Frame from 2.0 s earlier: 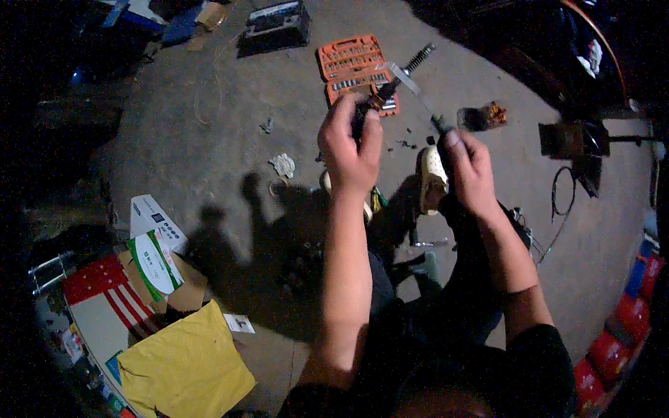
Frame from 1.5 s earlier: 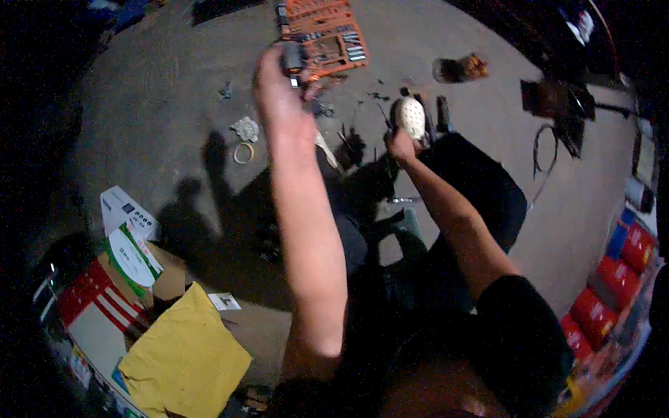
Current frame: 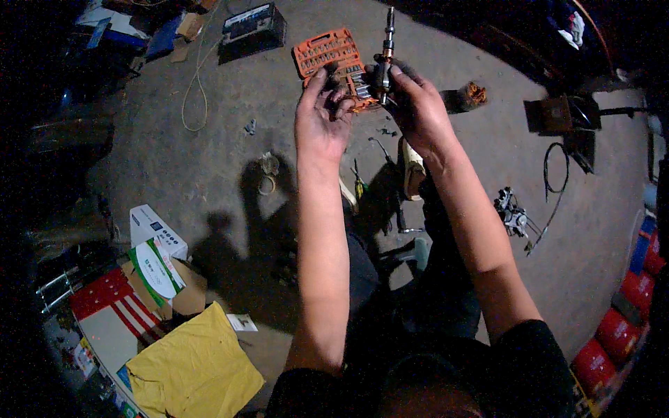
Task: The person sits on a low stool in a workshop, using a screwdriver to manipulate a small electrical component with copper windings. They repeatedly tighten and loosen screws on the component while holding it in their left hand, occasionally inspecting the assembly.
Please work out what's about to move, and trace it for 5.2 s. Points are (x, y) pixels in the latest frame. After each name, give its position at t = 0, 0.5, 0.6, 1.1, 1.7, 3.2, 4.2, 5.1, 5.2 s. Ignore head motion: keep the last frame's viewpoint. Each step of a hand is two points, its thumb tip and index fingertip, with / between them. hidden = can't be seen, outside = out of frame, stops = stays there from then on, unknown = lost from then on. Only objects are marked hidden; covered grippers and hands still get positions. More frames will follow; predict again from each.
motor armature with copper windings: (386, 68) (404, 60) (386, 67) (375, 73) (383, 65) (402, 62) (369, 82) (374, 82) (368, 91)
left hand: (316, 75)/(328, 73) (291, 78)/(310, 77) (289, 79)/(307, 76) (290, 83)/(309, 80) (286, 82)/(303, 80) (371, 94)/(361, 78) (354, 78)/(350, 76) (318, 85)/(320, 75) (308, 77)/(309, 68)
right hand: (396, 68)/(382, 64) (387, 74)/(392, 66) (363, 95)/(380, 69) (351, 109)/(369, 74) (382, 86)/(375, 75) (392, 83)/(398, 62) (371, 90)/(368, 77) (379, 73)/(372, 79) (363, 87)/(361, 89)

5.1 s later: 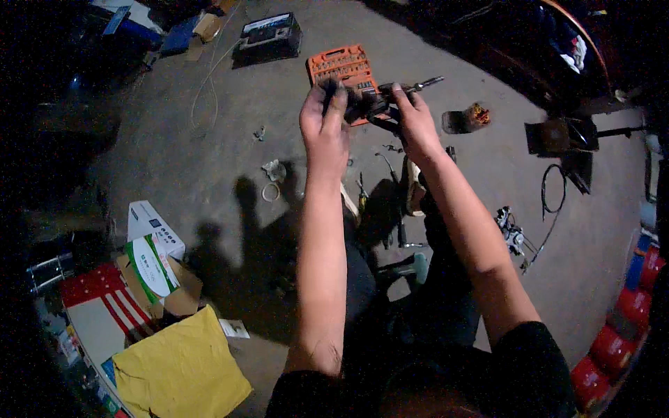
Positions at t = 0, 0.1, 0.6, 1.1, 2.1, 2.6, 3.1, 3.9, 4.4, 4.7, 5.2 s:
motor armature with copper windings: (391, 93) (384, 101) (378, 117) (359, 145) (385, 156) (385, 156) (390, 173) (396, 199) (366, 236) (372, 238) (382, 261)
left hand: (342, 90)/(343, 81) (333, 82)/(333, 75) (278, 91)/(279, 85) (316, 100)/(316, 93) (314, 105)/(314, 101) outside unknown
right hand: (394, 86)/(387, 91) (379, 98)/(375, 100) (383, 108)/(370, 112) (375, 147)/(367, 145) (376, 172)/(369, 173) (436, 78)/(391, 74) unknown

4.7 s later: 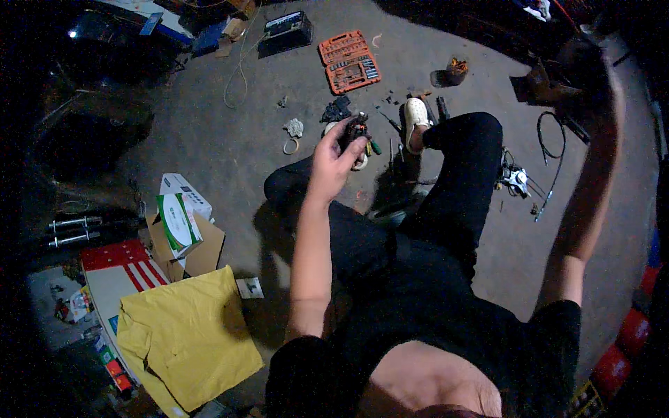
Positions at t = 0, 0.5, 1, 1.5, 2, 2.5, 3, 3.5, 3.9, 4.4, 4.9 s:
motor armature with copper windings: (356, 130) (362, 134) (359, 136) (362, 143) (360, 144) (372, 149) (375, 147) (375, 145) (391, 128) (376, 122) (384, 126)
left hand: (367, 139)/(362, 120) (377, 148)/(364, 121) (370, 153)/(351, 125) (374, 160)/(356, 128) (370, 158)/(354, 127) (380, 167)/(367, 137) (386, 167)/(368, 135) (385, 163)/(367, 131) (390, 150)/(386, 120) (351, 121)/(370, 110) (371, 135)/(377, 120)
right hand: (596, 78)/(573, 67) (411, 99)/(393, 102) (408, 110)/(391, 120) (385, 136)/(381, 138) (394, 129)/(380, 142) (402, 160)/(392, 148) (400, 159)/(397, 162) (403, 145)/(394, 153) (420, 120)/(411, 125) (439, 113)/(426, 117) (454, 72)/(439, 76)

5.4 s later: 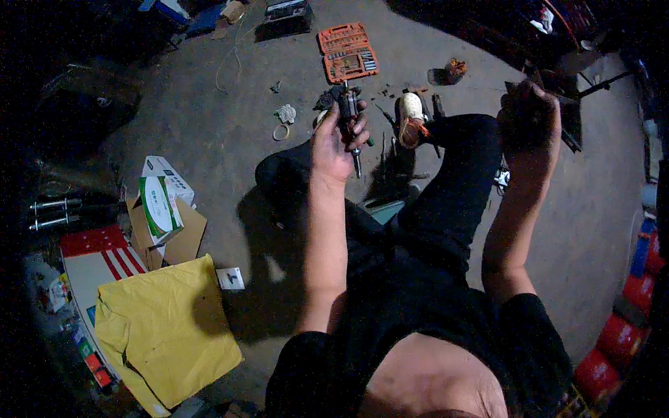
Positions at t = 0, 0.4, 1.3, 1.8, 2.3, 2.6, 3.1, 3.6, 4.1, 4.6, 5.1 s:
motor armature with copper windings: (349, 117) (381, 121) (384, 122) (357, 117) (356, 109) (359, 109) (371, 111) stops
left hand: (331, 103)/(359, 100) (382, 119)/(381, 116) (381, 112)/(379, 122) (369, 117)/(363, 120) (360, 106)/(356, 109) (362, 63)/(361, 60) (416, 104)/(417, 105) (364, 98)/(357, 97) (384, 142)/(382, 140) (384, 147)/(383, 145) (377, 127)/(378, 127)
right hand: (541, 94)/(526, 86) (553, 83)/(534, 71) (479, 42)/(468, 43) (441, 56)/(439, 64) (417, 68)/(413, 78) (412, 81)/(407, 91) (449, 116)/(449, 128) (457, 139)/(446, 139) (479, 112)/(464, 104) (470, 97)/(457, 87) (414, 157)/(408, 145)

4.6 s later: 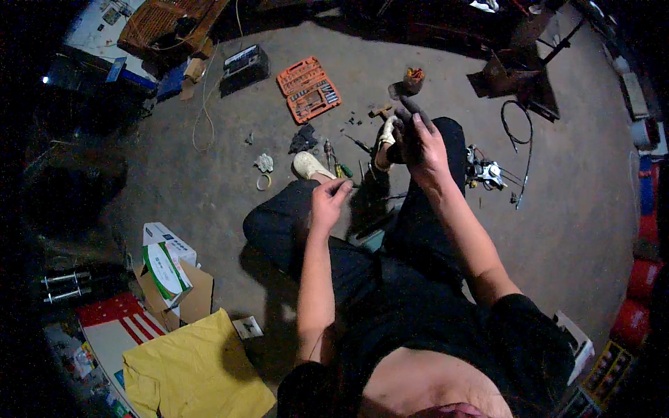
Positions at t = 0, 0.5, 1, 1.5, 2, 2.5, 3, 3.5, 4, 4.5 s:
motor armature with copper windings: (329, 153) (329, 153) (329, 153) (329, 153) (329, 153) (329, 153) (329, 153) (329, 153) (329, 153) (338, 121)
left hand: (349, 184)/(349, 182) (333, 171)/(336, 169) (355, 176)/(355, 173) (360, 189)/(360, 186) (374, 198)/(373, 194) (360, 189)/(358, 186) (349, 147)/(348, 141) (348, 169)/(342, 161) (378, 189)/(371, 190) (381, 170)/(373, 177)
right hand: (417, 116)/(403, 108) (377, 188)/(369, 178) (424, 111)/(413, 107) (389, 209)/(381, 204) (404, 204)/(399, 200) (390, 159)/(386, 151) (358, 120)/(355, 127) (383, 31)/(369, 35) (466, 114)/(468, 101) (428, 152)/(430, 146)

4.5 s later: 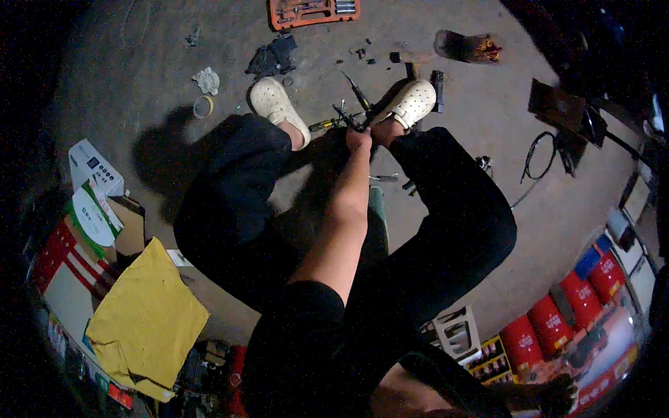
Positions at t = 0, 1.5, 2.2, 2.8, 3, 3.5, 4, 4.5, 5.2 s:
motor armature with copper windings: (349, 119) (319, 82) (331, 168) (331, 168) (331, 168) (331, 168) (331, 168) (331, 168) (365, 139)
left hand: (370, 127)/(355, 129) (343, 85)/(331, 96) (446, 203)/(447, 190) (388, 129)/(389, 115) (378, 104)/(381, 93) (381, 130)/(386, 100) (349, 80)/(362, 61) (361, 81)/(368, 75) (386, 150)/(382, 100)
right hand: (460, 262)/(466, 245) (541, 261)/(546, 251) (585, 291)/(596, 259) (461, 190)/(437, 186) (555, 116)/(535, 76) (570, 236)/(526, 178) (485, 186)/(477, 165) (577, 86)/(591, 31) unknown

